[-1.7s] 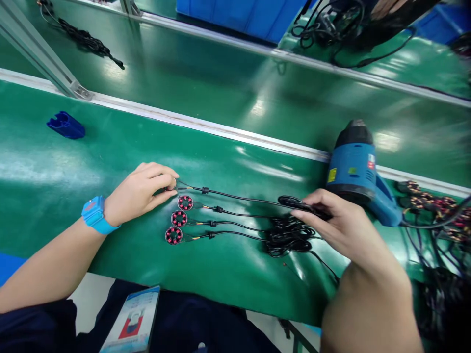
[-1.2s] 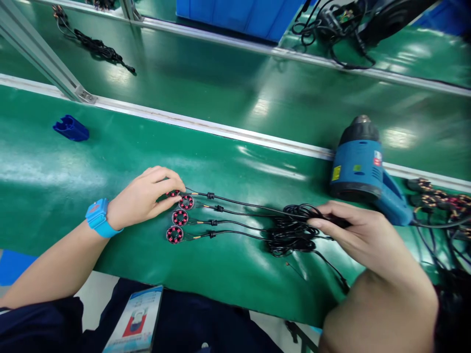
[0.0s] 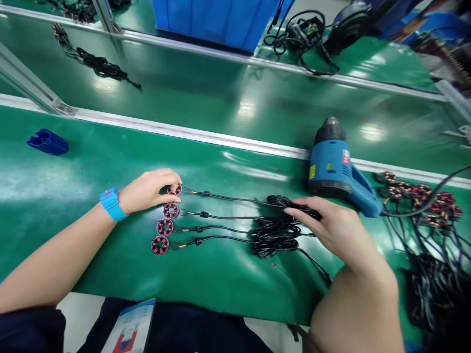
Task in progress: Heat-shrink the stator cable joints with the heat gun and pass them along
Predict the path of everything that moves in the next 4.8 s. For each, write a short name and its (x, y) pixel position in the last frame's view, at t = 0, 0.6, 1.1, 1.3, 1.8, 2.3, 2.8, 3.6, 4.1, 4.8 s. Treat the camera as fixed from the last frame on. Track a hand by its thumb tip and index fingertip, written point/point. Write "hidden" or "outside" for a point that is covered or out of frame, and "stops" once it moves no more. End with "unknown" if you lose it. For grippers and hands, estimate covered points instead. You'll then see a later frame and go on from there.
blue heat gun: (333, 165) (333, 165) (333, 165) (333, 165) (333, 165) (333, 165) (333, 165) (332, 156) (325, 146) (330, 152)
red stator with black cable: (243, 200) (238, 203) (238, 206) (237, 206) (237, 208) (232, 209) (338, 236) (400, 262) hidden hidden
bunch of three red stators with black cables: (235, 230) (235, 230) (235, 230) (235, 230) (235, 230) (220, 220) (306, 235) (356, 259) (356, 252) (455, 271)
left hand: (182, 200)/(172, 194) (169, 205)/(169, 198) (168, 204)/(170, 196) (168, 204)/(169, 197) (178, 252)/(177, 179) (177, 237)/(184, 193) (266, 238)/(278, 192) (368, 198)/(367, 182) (353, 169)/(352, 148) (350, 181)/(351, 163)
right hand: (291, 209)/(291, 206) (291, 222)/(291, 210) (293, 223)/(293, 214) (293, 222)/(292, 212) (289, 242)/(291, 191) (262, 248)/(276, 216) (353, 277)/(379, 259) (259, 224)/(272, 198) (282, 210)/(289, 192) (407, 180)/(431, 171)

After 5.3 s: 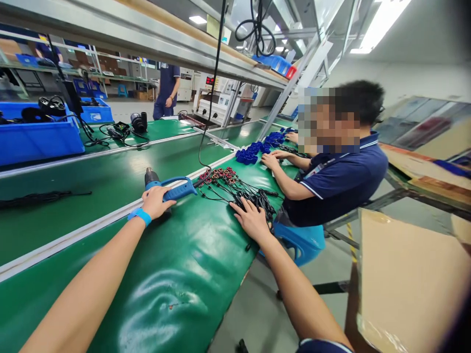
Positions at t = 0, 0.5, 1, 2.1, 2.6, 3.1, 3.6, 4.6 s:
pair of copper stators with black cables: (31, 200) (31, 200) (31, 200) (12, 199) (36, 194) outside outside (130, 214)
pile of stators with black cables: (243, 193) (252, 186) (258, 185) (251, 186) stops
left hand: (174, 202)/(171, 191) (175, 202)/(172, 191) (179, 203)/(175, 192) (168, 298)/(170, 291) (177, 284)/(176, 284) (163, 312)/(166, 292) (101, 243)/(103, 240) (112, 201)/(108, 199)
right hand: (237, 214)/(231, 205) (205, 195)/(206, 184) (209, 168)/(214, 162) (95, 194)/(81, 183) (82, 188)/(88, 186) (55, 192)/(69, 182) (112, 223)/(113, 206) (165, 223)/(158, 208)

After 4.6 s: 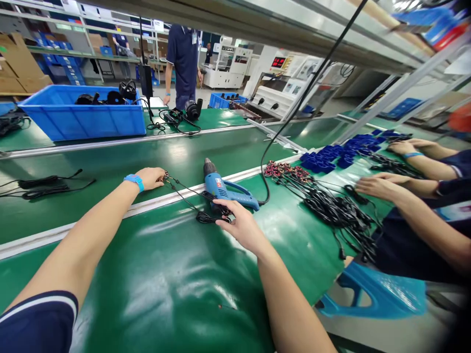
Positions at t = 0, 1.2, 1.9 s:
pair of copper stators with black cables: (199, 208) (171, 259) (180, 253)
left hand: (165, 185)/(161, 181) (130, 284)/(131, 283) (140, 279)/(141, 280)
right hand: (219, 221)/(213, 204) (236, 206)/(236, 204) (155, 281)/(155, 275)

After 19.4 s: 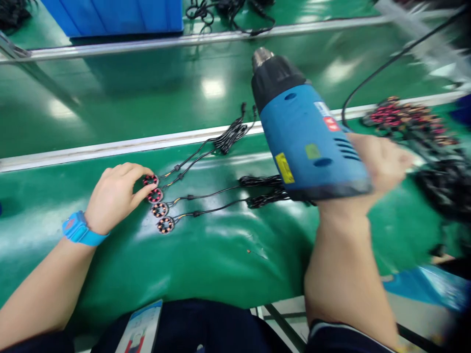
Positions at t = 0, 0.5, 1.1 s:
blue heat gun: (295, 145) (294, 132) (294, 132)

